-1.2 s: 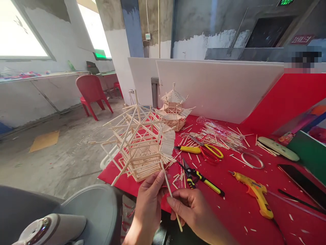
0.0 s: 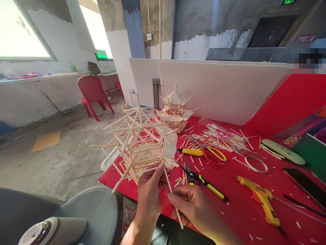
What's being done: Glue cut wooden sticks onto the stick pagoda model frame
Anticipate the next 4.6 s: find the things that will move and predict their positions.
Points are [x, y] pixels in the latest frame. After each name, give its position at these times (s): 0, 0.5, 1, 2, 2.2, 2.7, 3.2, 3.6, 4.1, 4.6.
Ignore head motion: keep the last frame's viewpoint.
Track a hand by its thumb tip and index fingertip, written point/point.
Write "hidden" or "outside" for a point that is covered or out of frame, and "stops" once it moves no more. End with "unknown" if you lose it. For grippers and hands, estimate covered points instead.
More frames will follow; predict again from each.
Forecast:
left hand: [164, 164]/[165, 166] [165, 164]/[165, 166] [164, 164]/[165, 167] [164, 163]/[164, 166] [164, 164]/[164, 167] [165, 163]/[165, 169] [164, 163]/[165, 170] [164, 163]/[162, 173] [165, 164]/[164, 170] [163, 167]/[163, 176]
right hand: [167, 196]/[173, 210] [168, 195]/[172, 208] [169, 193]/[174, 207] [171, 175]/[169, 189] [168, 173]/[166, 185] [167, 171]/[163, 181] [167, 170]/[163, 179] [166, 171]/[162, 181] [166, 172]/[162, 181] [164, 174]/[159, 183]

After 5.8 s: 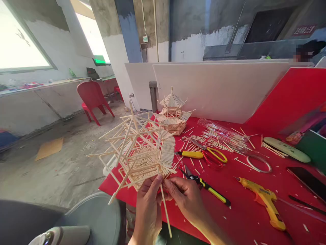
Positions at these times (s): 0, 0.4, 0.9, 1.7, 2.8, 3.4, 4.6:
long wooden stick: [165, 204] [162, 204] [162, 203] [175, 236] [162, 207] [163, 204] [171, 201]
left hand: [163, 176]/[162, 177] [166, 173]/[165, 185] [167, 173]/[165, 183] [168, 193]/[174, 199] [168, 179]/[164, 187] [168, 184]/[169, 183] [164, 176]/[168, 182]
right hand: [167, 182]/[164, 195] [173, 179]/[177, 182] [172, 177]/[171, 170] [184, 203]/[181, 211] [178, 188]/[176, 196] [173, 196]/[171, 210] [169, 211]/[176, 230]

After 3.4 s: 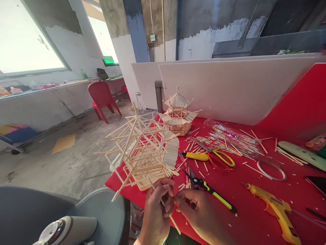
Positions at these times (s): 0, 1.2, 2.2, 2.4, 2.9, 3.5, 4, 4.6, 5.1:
long wooden stick: [164, 206] [173, 203] [168, 206] [165, 202] [170, 210] [165, 199] [164, 198] [164, 197] [166, 196]
left hand: [170, 185]/[171, 184] [166, 177]/[170, 183] [166, 174]/[169, 183] [165, 174]/[169, 183] [168, 177]/[169, 186] [169, 175]/[169, 184] stops
right hand: [175, 198]/[172, 212] [170, 213]/[177, 232] [178, 202]/[178, 218] [181, 196]/[181, 212] [178, 201]/[178, 216] [178, 178]/[179, 178] [173, 176]/[174, 172] [172, 174]/[172, 170] [171, 174]/[171, 170]

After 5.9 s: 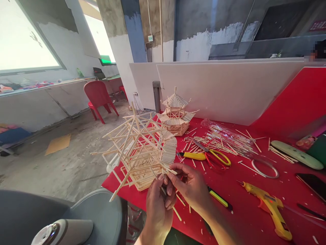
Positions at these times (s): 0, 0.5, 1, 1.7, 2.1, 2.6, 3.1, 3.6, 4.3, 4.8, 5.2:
long wooden stick: [166, 195] [161, 196] [167, 215] [176, 198] [175, 219] [177, 202] [179, 196] stops
left hand: [163, 175]/[166, 184] [164, 178]/[166, 188] [161, 186]/[176, 197] [180, 195]/[175, 194] [170, 192]/[168, 197] [170, 179]/[170, 183] [170, 174]/[170, 180] [170, 174]/[170, 179] [170, 176]/[172, 178] stops
right hand: [170, 173]/[169, 169] [170, 178]/[170, 170] [190, 195]/[189, 193] [219, 193]/[212, 185] [190, 207]/[189, 212] [177, 206]/[182, 223] [183, 201]/[193, 220] [184, 200]/[195, 219] stops

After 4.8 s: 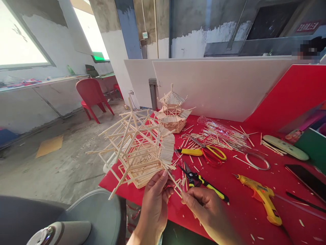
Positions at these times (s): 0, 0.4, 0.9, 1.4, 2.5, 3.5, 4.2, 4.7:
long wooden stick: [179, 191] [180, 190] [180, 191] [179, 190] [180, 192] [182, 195] [182, 196] [179, 207]
black and yellow snips: [197, 180] [197, 180] [197, 180] [197, 180] [197, 180] [195, 184] [197, 185] [222, 184]
left hand: [169, 172]/[168, 173] [170, 172]/[169, 173] [170, 172]/[168, 172] [170, 172]/[168, 172] [170, 173]/[168, 172] [171, 172]/[168, 173] [172, 172]/[168, 173] [177, 185]/[176, 184]
right hand: [183, 192]/[194, 211] [183, 192]/[195, 211] [182, 193]/[195, 211] [182, 193]/[194, 211] [183, 195]/[195, 215] [195, 184]/[196, 181] [204, 207]/[204, 178] [228, 196]/[205, 184]

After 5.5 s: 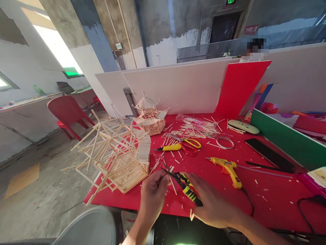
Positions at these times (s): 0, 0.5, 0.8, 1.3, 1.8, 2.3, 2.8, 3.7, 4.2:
long wooden stick: [173, 185] [170, 159] [175, 137] [181, 115] [176, 148] [176, 154] [179, 163] [170, 164] [169, 169]
black and yellow snips: [184, 184] [186, 163] [186, 148] [202, 119] [199, 149] [191, 161] [192, 173] [191, 183] [191, 189]
left hand: [171, 175]/[170, 184] [172, 156]/[176, 157] [183, 169]/[185, 161] [185, 158]/[190, 150] [173, 158]/[178, 154] [177, 157]/[178, 150] [179, 162]/[177, 173] [172, 164]/[172, 172] [172, 169]/[173, 177]
right hand: [198, 207]/[184, 175] [194, 181]/[185, 155] [192, 163]/[184, 148] [201, 139]/[197, 125] [201, 167]/[196, 153] [194, 176]/[190, 155] [201, 194]/[192, 165] [202, 207]/[187, 188] [201, 212]/[187, 193]

